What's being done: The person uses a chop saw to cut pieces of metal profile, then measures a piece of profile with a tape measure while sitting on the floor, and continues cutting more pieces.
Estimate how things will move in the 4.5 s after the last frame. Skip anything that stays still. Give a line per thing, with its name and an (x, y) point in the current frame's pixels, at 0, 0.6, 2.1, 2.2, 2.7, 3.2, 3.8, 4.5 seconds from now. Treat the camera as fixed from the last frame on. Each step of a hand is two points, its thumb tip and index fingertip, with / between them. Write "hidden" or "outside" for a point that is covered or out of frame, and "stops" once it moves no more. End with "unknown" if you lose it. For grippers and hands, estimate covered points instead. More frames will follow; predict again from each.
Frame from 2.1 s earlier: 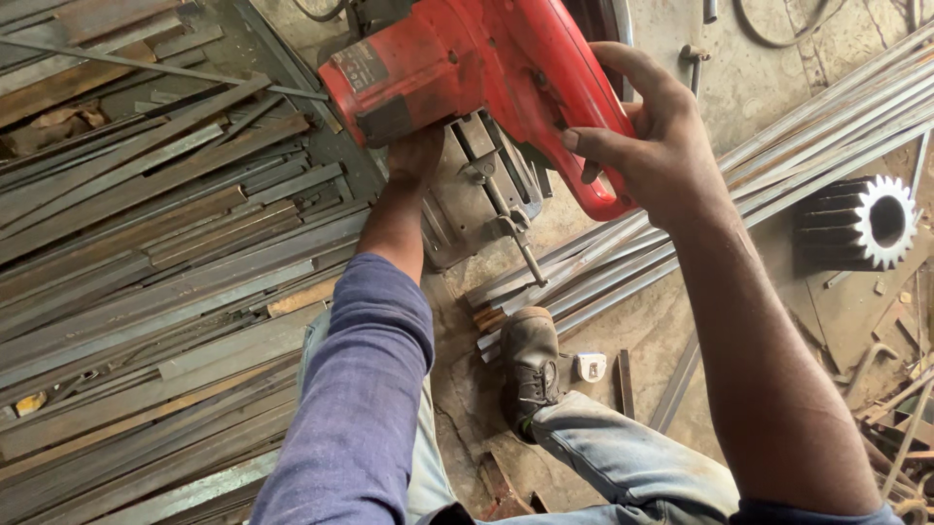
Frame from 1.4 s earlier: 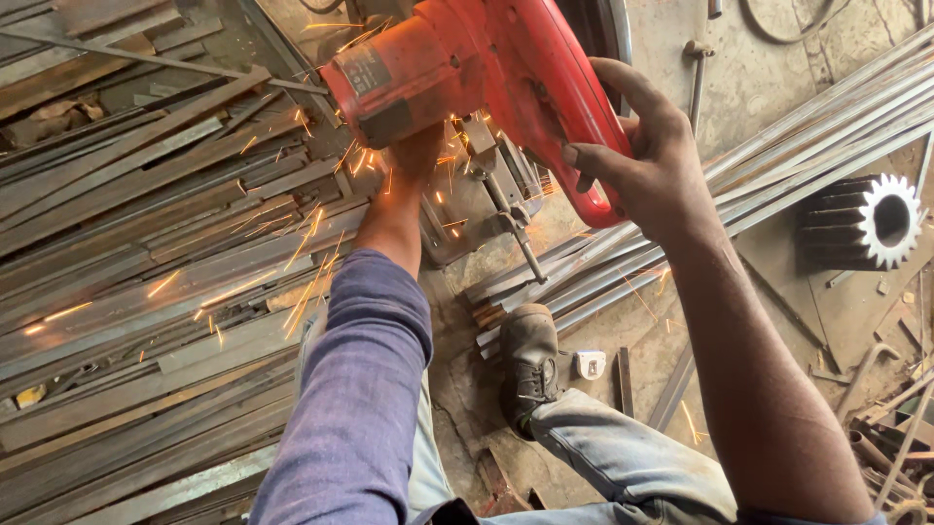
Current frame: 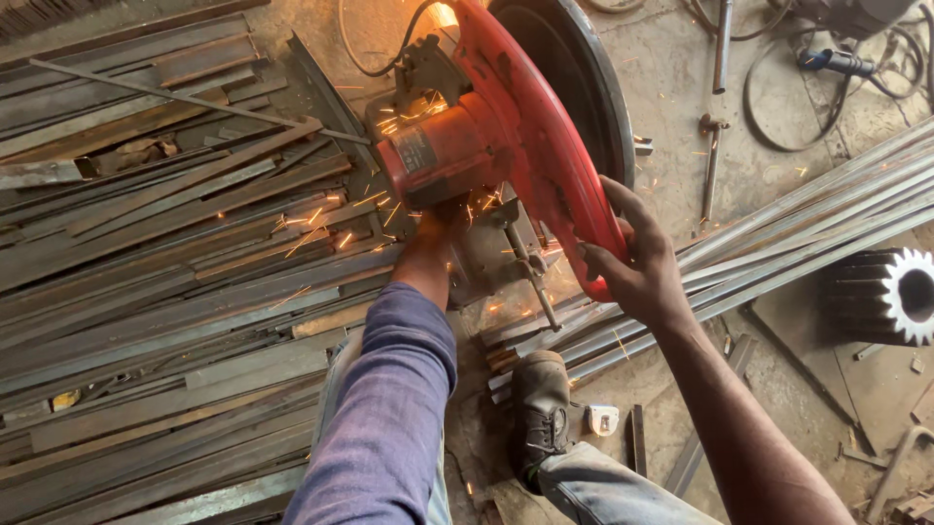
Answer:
red chop saw: (514, 139) (517, 137) (469, 46) stops
short steel angle piece with scorched end: hidden hidden (443, 174) (433, 185) (365, 261) (401, 288) (404, 303) (404, 303)
rusty steel angle piece: (636, 439) (636, 439) (636, 439) (636, 439) (636, 439) (630, 416) (593, 358) (517, 287)
left hand: (465, 169)/(461, 151) (465, 167)/(461, 151) (469, 193)/(460, 192) (468, 207)/(461, 206) (428, 296)/(428, 298) (508, 324)/(509, 316) (603, 337)/(594, 315) (530, 274)/(535, 271)
right hand: (587, 251)/(605, 179) (589, 256)/(605, 184) outside/(904, 210) (931, 371)/(884, 308) (656, 484)/(668, 479) (638, 443)/(658, 437) (634, 377)/(626, 360) (569, 227)/(566, 216)

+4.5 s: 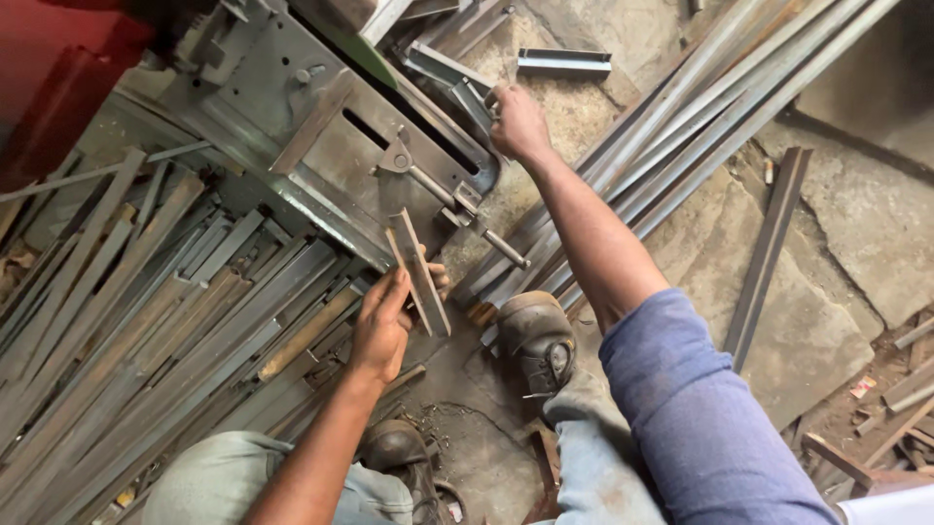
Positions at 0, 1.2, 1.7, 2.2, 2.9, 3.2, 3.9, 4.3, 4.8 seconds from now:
rusty steel angle piece: (419, 273) (442, 299) (444, 310) (445, 306) (441, 307) (434, 300) (322, 360) outside outside
short steel angle piece: (474, 106) (466, 260) (463, 264) (458, 267) (449, 269) (496, 204) (555, 151) stops
white and blue tape measure: (632, 322) (632, 322) (632, 322) (632, 322) (632, 322) (632, 322) (632, 322) (632, 322) (657, 386)
left hand: (404, 272)/(424, 252) (456, 309)/(428, 260) (467, 304)/(438, 267) (448, 298)/(452, 270) (450, 300)/(451, 281) (433, 284)/(447, 273) (318, 356)/(291, 317) outside outside
right hand: (499, 122)/(491, 108) (470, 292)/(462, 251) (467, 288)/(456, 253) (455, 285)/(458, 257) (454, 287)/(456, 259) (516, 220)/(519, 196) (652, 312)/(657, 309) (651, 302)/(652, 293) (659, 276)/(661, 260)

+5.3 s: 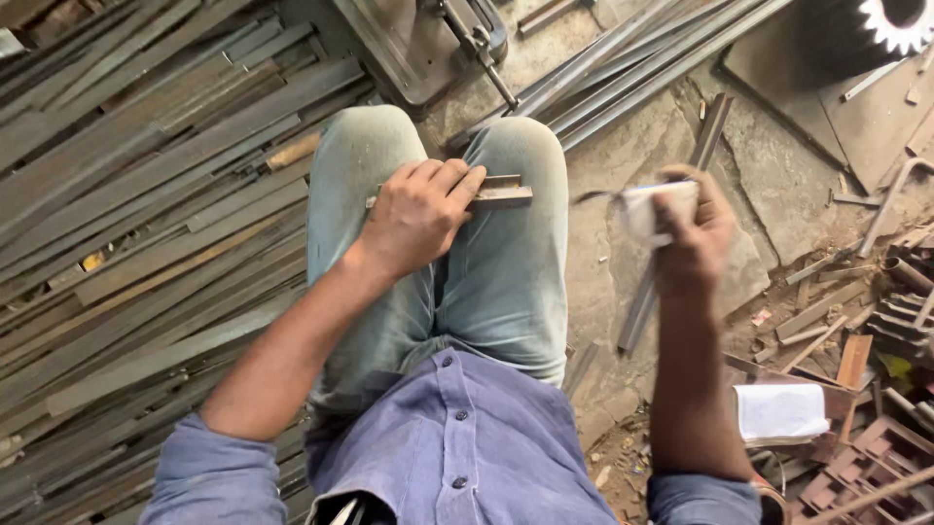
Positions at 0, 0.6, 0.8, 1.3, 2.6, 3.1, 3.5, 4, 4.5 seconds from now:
rusty steel angle piece: (467, 193) (463, 209) (463, 209) (463, 209) (417, 165) (387, 271) hidden hidden hidden
white and blue tape measure: (660, 209) (476, 298) (389, 244) (341, 195) (217, 395) (240, 238) (187, 203) (215, 188) (237, 210)
left hand: (467, 215)/(482, 169) (501, 316)/(500, 242) (426, 250)/(417, 210) (367, 188)/(361, 179) (190, 343)/(245, 304) (202, 178)/(248, 183) (129, 176)/(184, 167) (161, 154)/(217, 152) (181, 154)/(236, 165)
right hand: (661, 198)/(667, 175) (498, 282)/(495, 271) (552, 237)/(556, 230) (558, 190)/(567, 186) (459, 197)/(460, 153) (432, 255)/(433, 255) unknown

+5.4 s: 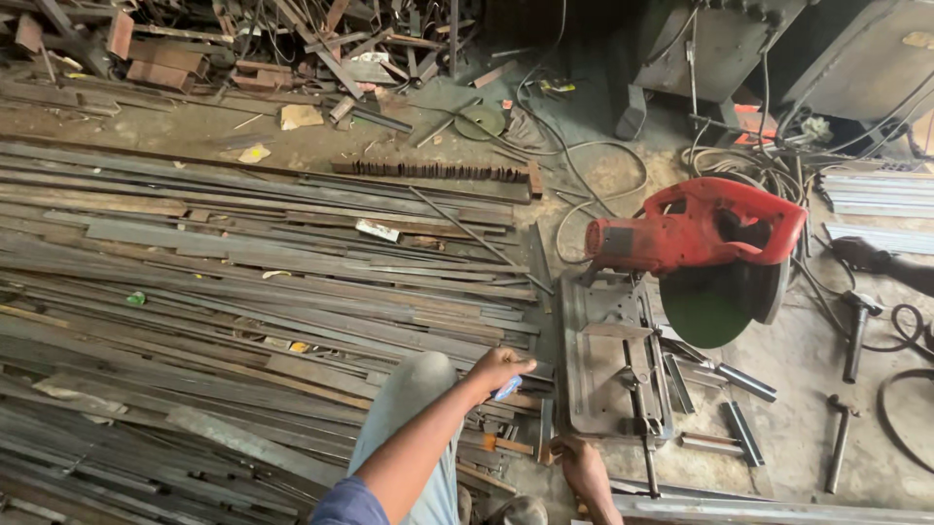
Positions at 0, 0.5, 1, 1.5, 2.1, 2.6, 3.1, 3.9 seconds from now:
left hand: (535, 360)/(517, 370) (525, 422)/(527, 401) (523, 438)/(526, 419) (522, 424)/(524, 411) (534, 408)/(543, 403) (549, 398)/(557, 389) (580, 398)/(584, 398) (583, 384)/(581, 382)
right hand: (568, 448)/(552, 439) (559, 452)/(551, 444) (565, 459)/(558, 456) (558, 447)/(561, 445) (558, 433)/(547, 428) (561, 412)/(556, 405) (662, 420)/(694, 379) (575, 405)/(569, 403)

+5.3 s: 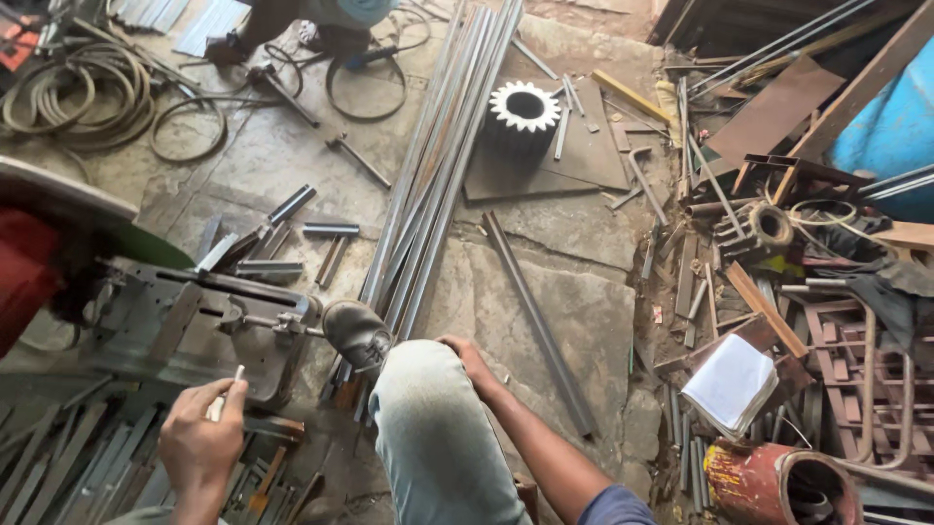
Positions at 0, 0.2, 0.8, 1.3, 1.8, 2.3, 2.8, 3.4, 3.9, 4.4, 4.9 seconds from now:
short steel angle piece: (330, 261) (330, 261) (330, 261) (330, 261) (330, 261) (343, 249) (323, 166) stops
white chalk stick: (228, 392) (241, 380) (268, 364) (248, 381) (237, 392) (248, 382) (241, 402) (239, 405) (239, 395) (242, 407) (232, 408)
short grey steel profile piece: (331, 229) (331, 229) (331, 229) (359, 245) (368, 272) (395, 238) (405, 229) stops
short grey steel profile piece: (269, 270) (269, 270) (269, 270) (269, 270) (269, 270) (269, 270) (302, 276) (350, 214) (402, 221) stops
short dark steel profile piece: (292, 204) (292, 204) (292, 204) (292, 204) (292, 204) (292, 204) (292, 204) (346, 206) (397, 215) stops
bunch of short steel profile pieces: (241, 248) (241, 248) (241, 248) (241, 248) (241, 248) (241, 248) (241, 248) (241, 248) (241, 248) (265, 233) (272, 241)
left hand: (237, 383)/(228, 380) (248, 375)/(240, 370) (269, 360)/(263, 357) (256, 374)/(249, 372) (242, 390)/(238, 387) (252, 385)/(248, 382) (247, 396)/(242, 395) (244, 399)/(239, 402) (245, 393)/(239, 394) (244, 404)/(238, 406) (237, 404)/(231, 406)
right hand: (435, 363)/(432, 349) (435, 332)/(429, 329) (326, 219)/(333, 212) (372, 256)/(368, 236) (386, 283)/(359, 272) (394, 266)/(377, 265) (325, 283)/(316, 270) (370, 233)/(359, 206) (303, 235)/(270, 223) (279, 265)/(271, 255) (294, 267)/(276, 256)

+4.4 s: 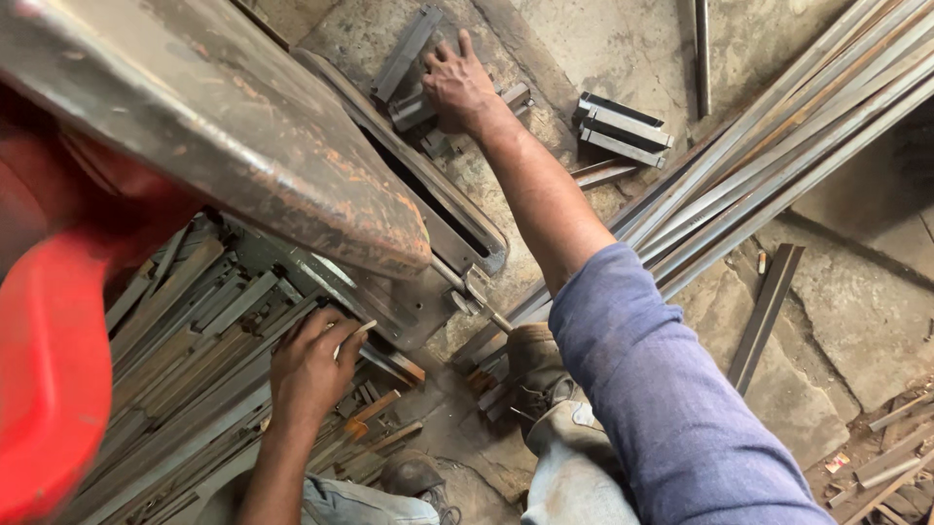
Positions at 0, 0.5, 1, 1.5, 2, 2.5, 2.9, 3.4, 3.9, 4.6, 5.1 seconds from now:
white chalk stick: (356, 335) (347, 336) (341, 336) (350, 339) (368, 340) (363, 339) (363, 339) (355, 330) (285, 267) (335, 306) (346, 321)
bunch of short steel profile pieces: (445, 105) (448, 112) (464, 127) (489, 148) (598, 173) (646, 219) (606, 234) (575, 274) (774, 404) outside (676, 375)
left hand: (359, 336)/(353, 329) (352, 335)/(346, 328) (347, 335)/(342, 329) (356, 338)/(352, 331) (378, 338)/(373, 328) (373, 339)/(368, 328) (374, 341)/(368, 329) (366, 328)/(359, 319) (294, 281)/(290, 273) (346, 309)/(335, 298) (358, 323)/(349, 311)
right hand: (444, 111)/(439, 88) (460, 116)/(444, 88) (485, 137)/(482, 118) (499, 151)/(497, 127) (549, 136)/(556, 120) (589, 181)/(585, 147) (558, 205)/(556, 172) (536, 236)/(523, 209) (627, 266)/(628, 238) (697, 406)/(667, 339) (579, 276)/(589, 254)

